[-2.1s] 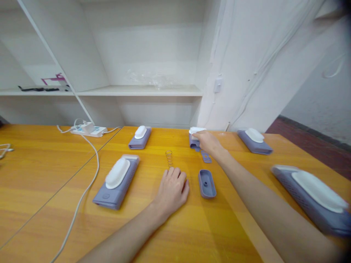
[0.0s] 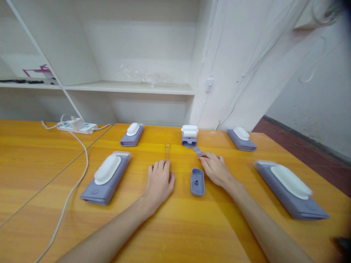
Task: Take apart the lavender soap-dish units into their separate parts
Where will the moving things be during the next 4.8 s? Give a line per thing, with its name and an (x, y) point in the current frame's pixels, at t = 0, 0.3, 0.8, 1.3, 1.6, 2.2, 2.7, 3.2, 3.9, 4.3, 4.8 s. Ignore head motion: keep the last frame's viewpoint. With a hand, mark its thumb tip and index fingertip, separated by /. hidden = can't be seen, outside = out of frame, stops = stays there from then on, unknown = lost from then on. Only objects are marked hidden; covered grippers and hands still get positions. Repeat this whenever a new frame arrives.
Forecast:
flat lavender plastic plate: (198, 151) (198, 151) (188, 153) stops
lavender end cap: (197, 182) (197, 182) (197, 182) (197, 182) (194, 182) (218, 161) (209, 143) (201, 139) stops
metal coil spring: (167, 152) (167, 152) (167, 152) (167, 152) (167, 152) (167, 152) (167, 152) (167, 152) (171, 153) (168, 149) (170, 136)
left hand: (172, 172)/(171, 164) (172, 172)/(171, 164) (173, 172)/(171, 164) (172, 172)/(171, 164) (172, 173)/(171, 164) (172, 173)/(171, 164) (173, 172)/(171, 163) (172, 172)/(171, 164) (169, 171)/(172, 167) (169, 166)/(173, 163) (174, 149)/(176, 147)
right hand: (202, 159)/(198, 162) (199, 161)/(197, 156) (197, 160)/(190, 157) (194, 156)/(189, 153) (186, 178)/(185, 165) (210, 165)/(215, 152) (203, 145)/(206, 143) (200, 143)/(199, 135) (200, 169)/(200, 158) stops

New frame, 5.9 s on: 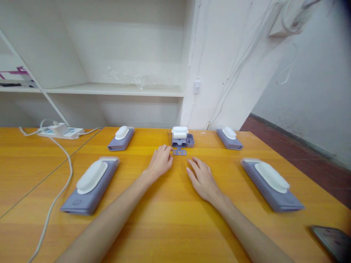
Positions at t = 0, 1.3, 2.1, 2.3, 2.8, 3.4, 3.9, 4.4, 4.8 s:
lavender soap-dish body: (230, 140) (230, 140) (225, 137) (225, 138) (216, 151) (184, 173) (177, 172) (178, 178) (179, 178)
clear plastic cover: hidden hidden hidden hidden hidden (200, 168) (196, 168) (197, 178) (198, 179)
white oval brush: (229, 133) (229, 133) (227, 133) (227, 133) (218, 144) (184, 167) (177, 165) (178, 173) (178, 172)
left hand: (170, 155)/(173, 152) (186, 203)/(182, 208) (186, 205)/(181, 208) (186, 205)/(181, 208) (185, 204)/(181, 209) (175, 195)/(173, 170) (181, 186)/(165, 167) (182, 194)/(167, 167) (180, 192)/(167, 165)
right hand: (189, 170)/(188, 161) (212, 140)/(217, 133) (223, 142)/(233, 135) (221, 143)/(231, 136) (212, 158)/(223, 146) (175, 204)/(169, 186) (189, 181)/(191, 159) (186, 192)/(189, 167) (186, 192)/(188, 167)

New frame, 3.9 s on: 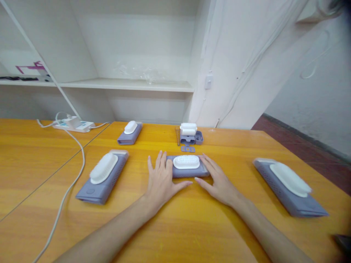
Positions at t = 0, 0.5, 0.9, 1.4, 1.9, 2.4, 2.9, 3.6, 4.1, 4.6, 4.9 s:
lavender soap-dish body: (186, 168) (187, 175) (188, 174) (187, 173) (187, 173) (181, 165) (180, 163) (181, 166) (183, 170) (185, 173) (185, 174)
clear plastic cover: (206, 165) (206, 176) (207, 177) (207, 176) (208, 174) (211, 166) (209, 165) (213, 165) hidden hidden hidden
white soap bar: hidden hidden hidden hidden (206, 174) (199, 161) (198, 159) (197, 163) (202, 172) (204, 176) (205, 177)
white oval brush: (186, 161) (188, 170) (188, 168) (187, 167) (187, 166) (180, 160) (179, 158) (180, 161) (183, 164) (185, 166) (186, 168)
left hand: (191, 182)/(174, 163) (192, 190)/(177, 163) (190, 188)/(177, 160) (190, 188)/(177, 162) (189, 186)/(176, 161) (183, 174)/(169, 156) (182, 173)/(169, 155) (182, 174)/(170, 156) (184, 180)/(175, 158) (186, 183)/(177, 160) (186, 185)/(178, 161)
right hand: (199, 177)/(201, 156) (196, 188)/(199, 164) (195, 189)/(197, 163) (196, 189)/(197, 162) (197, 187)/(197, 161) (202, 169)/(210, 156) (201, 170)/(207, 163) (210, 168)/(208, 156) (206, 180)/(197, 161) (194, 185)/(197, 162) (195, 186)/(196, 164)

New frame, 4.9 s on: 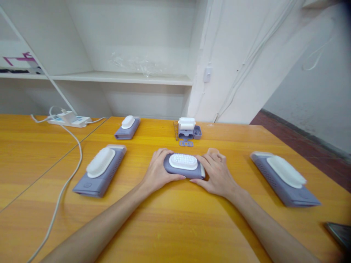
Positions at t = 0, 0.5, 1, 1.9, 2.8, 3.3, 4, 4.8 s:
lavender soap-dish body: (183, 167) (182, 166) (181, 163) (180, 161) (180, 161) (182, 164) (179, 168) (178, 168)
white soap bar: (202, 170) (201, 167) (201, 162) (220, 152) (219, 154) (223, 156) stops
white oval brush: (183, 161) (181, 160) (180, 157) (179, 155) (179, 155) (182, 159) (175, 166) (173, 164)
left hand: (184, 178)/(175, 155) (183, 176)/(174, 154) (183, 173)/(172, 153) (181, 169)/(170, 153) (182, 170)/(171, 152) (183, 173)/(174, 153) (186, 175)/(173, 152) (180, 167)/(172, 153)
right hand: (192, 179)/(194, 157) (193, 177)/(197, 157) (198, 170)/(194, 157) (217, 155)/(223, 142) (216, 156)/(214, 152) (194, 173)/(197, 151) (185, 183)/(183, 164) (184, 183)/(184, 163)

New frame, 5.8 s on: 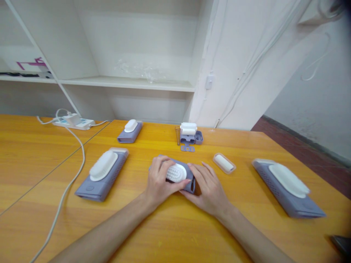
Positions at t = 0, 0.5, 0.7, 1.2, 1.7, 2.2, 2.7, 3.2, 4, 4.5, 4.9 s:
lavender soap-dish body: (174, 175) (172, 173) (171, 172) (173, 173) (172, 173) (173, 170) (173, 170) (173, 170) (179, 185) (179, 186) (180, 169)
white oval brush: (175, 172) (179, 175) (185, 183) (200, 166) (205, 159) (201, 161) (205, 169) (202, 167) stops
lavender end cap: hidden hidden hidden hidden hidden hidden hidden hidden hidden (175, 206) (184, 188)
left hand: (185, 179)/(175, 164) (187, 185)/(179, 165) (187, 196)/(186, 170) (186, 183)/(182, 165) (187, 181)/(183, 168) (186, 178)/(181, 162) (185, 175)/(181, 164) (182, 174)/(179, 166) (187, 178)/(178, 174) (185, 169)/(178, 167) (172, 157)/(174, 158)
right hand: (184, 189)/(187, 166) (184, 192)/(188, 171) (188, 193)/(187, 179) (201, 175)/(207, 165) (204, 167)/(211, 158) (202, 167)/(207, 158) (204, 168)/(208, 158) (193, 185)/(188, 179) (197, 181)/(192, 175) (190, 182)/(188, 166) (190, 180)/(195, 161)

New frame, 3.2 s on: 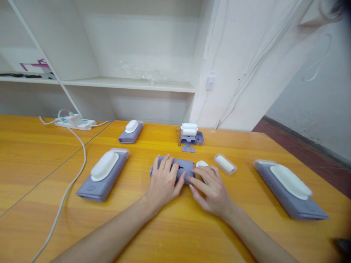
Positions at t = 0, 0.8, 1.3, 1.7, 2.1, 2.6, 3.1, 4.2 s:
lavender soap-dish body: (174, 170) (180, 186) (180, 186) (181, 170) (180, 169) (181, 167) (180, 169) (188, 171)
lavender end cap: hidden hidden (176, 207) (185, 189) (182, 189) (187, 184) (193, 185) (204, 183)
left hand: (183, 175)/(180, 166) (188, 178)/(178, 175) (186, 169)/(179, 168) (173, 157)/(175, 158) (172, 157)/(174, 156) (173, 158)/(173, 154) (176, 161)/(159, 145) (167, 156)/(169, 162)
right hand: (194, 185)/(189, 180) (198, 182)/(192, 176) (191, 183)/(189, 167) (191, 181)/(196, 162) (183, 190)/(190, 165) (187, 184)/(189, 164) (188, 188)/(187, 164) (198, 188)/(191, 163)

